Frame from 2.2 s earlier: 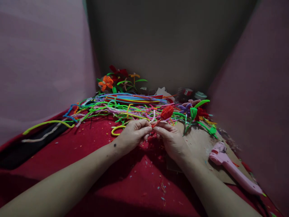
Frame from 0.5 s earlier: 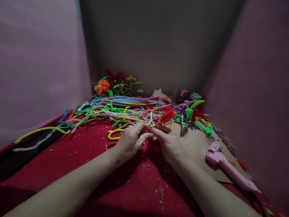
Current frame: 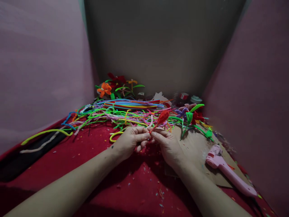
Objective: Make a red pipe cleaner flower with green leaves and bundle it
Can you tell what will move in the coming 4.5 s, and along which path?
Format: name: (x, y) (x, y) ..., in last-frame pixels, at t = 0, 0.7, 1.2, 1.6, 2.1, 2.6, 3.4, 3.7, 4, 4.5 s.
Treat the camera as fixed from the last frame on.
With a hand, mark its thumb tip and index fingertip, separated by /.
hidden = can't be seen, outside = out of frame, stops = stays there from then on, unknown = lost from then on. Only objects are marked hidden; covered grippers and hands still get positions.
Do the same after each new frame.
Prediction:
red pipe cleaner flower bud: (162, 118) (163, 120) (162, 120) (164, 122) (162, 120) (166, 118) (163, 118) (167, 120) (166, 119) (169, 125)
left hand: (151, 135)/(147, 139) (150, 136)/(150, 139) (150, 134)/(153, 140) (150, 139)/(150, 142) (150, 136)/(148, 142) (151, 132)/(151, 140) (151, 132)/(148, 138) (150, 133)/(150, 139) (149, 135)/(148, 141) (153, 142)/(152, 149)
right hand: (152, 133)/(149, 131) (153, 133)/(150, 133) (151, 135)/(147, 133) (151, 133)/(151, 134) (151, 135)/(148, 134) (153, 131)/(152, 132) (152, 133)/(148, 131) (152, 132)/(152, 131) (152, 133)/(151, 131) (155, 138)/(153, 139)

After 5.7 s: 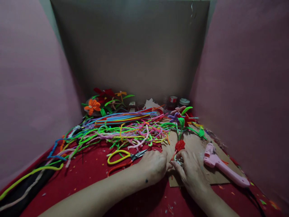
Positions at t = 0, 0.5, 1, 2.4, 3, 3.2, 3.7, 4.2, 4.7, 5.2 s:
bundle of straight multicolored pipe cleaners: (125, 118) (125, 118) (125, 118) (125, 118) (130, 115) (128, 114) (127, 112) (123, 114) stops
left hand: (169, 164)/(163, 161) (96, 111)/(96, 109) (118, 130)/(117, 130) (131, 139)/(133, 137) (124, 122)/(127, 118) (123, 116)/(124, 116) (129, 112)/(129, 112) (131, 125)/(131, 126) (131, 116)/(129, 118) (134, 116)/(132, 118)
right hand: (173, 160)/(177, 160) (158, 211)/(150, 214) (99, 210)/(106, 210) (129, 196)/(130, 194) (129, 187)/(132, 191) (130, 184)/(131, 190) (127, 178)/(132, 186) (125, 180)/(132, 187) (123, 185)/(132, 189) (123, 186)/(132, 190)

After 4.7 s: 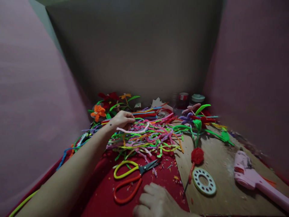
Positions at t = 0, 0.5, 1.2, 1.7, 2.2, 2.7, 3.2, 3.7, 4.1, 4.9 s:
pair of green pipe cleaners: hidden hidden hidden (129, 120) (143, 137) (192, 126) (174, 125) (147, 142) (146, 151) (148, 162)
left hand: (137, 121)/(135, 123) (140, 121)/(138, 123) (137, 132)/(134, 133) (129, 127)/(127, 128) (137, 143)/(138, 144) (130, 140)/(132, 141) (123, 133)/(122, 134) (137, 141)/(137, 145) (144, 154)/(148, 153) (142, 156)/(143, 157)
right hand: (131, 210)/(143, 214) (131, 211)/(142, 215) (132, 214)/(143, 216) (139, 211)/outside (141, 141)/(143, 134) (183, 126)/(178, 129) (189, 123)/(187, 126) (168, 142)/(163, 142) (156, 150)/(153, 148) (149, 171)/(147, 162)

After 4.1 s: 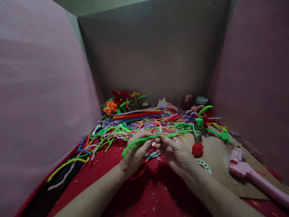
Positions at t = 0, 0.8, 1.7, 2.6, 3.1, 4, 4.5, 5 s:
pair of green pipe cleaners: (154, 137) (156, 144) (152, 145) (156, 144) (157, 144) (156, 144) (162, 144) (162, 146)
left hand: (153, 139)/(156, 139) (152, 139)/(152, 141) (151, 135)/(151, 140) (156, 142)/(155, 147) (157, 145)/(158, 145) (156, 148)/(159, 148) (157, 147)/(159, 143) (154, 155)/(158, 146)
right hand: (163, 135)/(160, 135) (157, 150)/(155, 145) (154, 148)/(153, 156) (157, 147)/(155, 150) (158, 145)/(158, 149) (158, 142)/(153, 152) unknown

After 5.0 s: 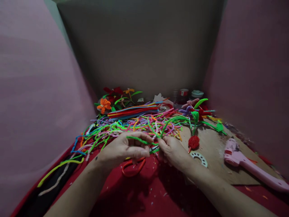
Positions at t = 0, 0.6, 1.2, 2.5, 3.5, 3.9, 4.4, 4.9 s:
pair of green pipe cleaners: (158, 142) (152, 153) (149, 149) (147, 146) (145, 138) (139, 137) (137, 135) (139, 137)
left hand: (149, 152)/(154, 142) (156, 146)/(155, 146) (149, 137)/(149, 145) (148, 140)/(151, 145) (147, 135)/(146, 140) (139, 128)/(140, 133) (137, 128)/(138, 131) (142, 130)/(143, 136)
right hand: (157, 139)/(159, 149) (153, 155)/(156, 164) (149, 154)/(145, 139) (147, 153)/(141, 144) (148, 151)/(146, 156) (147, 156)/(143, 159) (145, 162)/(140, 164) (147, 163)/(142, 162)

